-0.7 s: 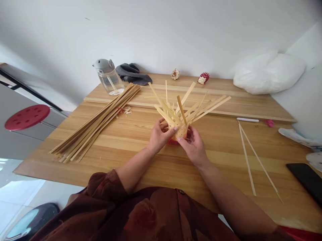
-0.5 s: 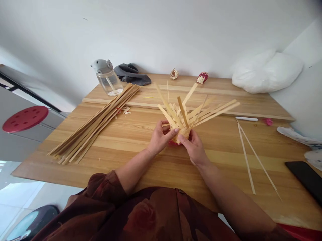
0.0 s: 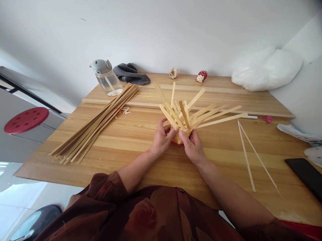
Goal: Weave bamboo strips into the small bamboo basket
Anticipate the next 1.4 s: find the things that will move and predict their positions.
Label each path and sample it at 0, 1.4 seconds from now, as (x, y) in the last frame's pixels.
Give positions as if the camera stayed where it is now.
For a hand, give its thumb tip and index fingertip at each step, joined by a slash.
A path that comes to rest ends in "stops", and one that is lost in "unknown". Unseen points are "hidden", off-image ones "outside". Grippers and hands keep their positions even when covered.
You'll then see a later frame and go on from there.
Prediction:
small woven bamboo basket: (179, 133) (176, 149)
left hand: (177, 126)/(169, 120) (161, 132)/(163, 126)
right hand: (180, 131)/(182, 126) (173, 147)/(168, 141)

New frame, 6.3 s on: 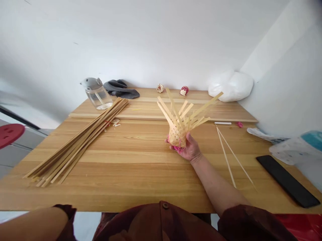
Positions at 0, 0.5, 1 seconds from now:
short thin bamboo strip: (138, 107) (137, 107) (142, 113)

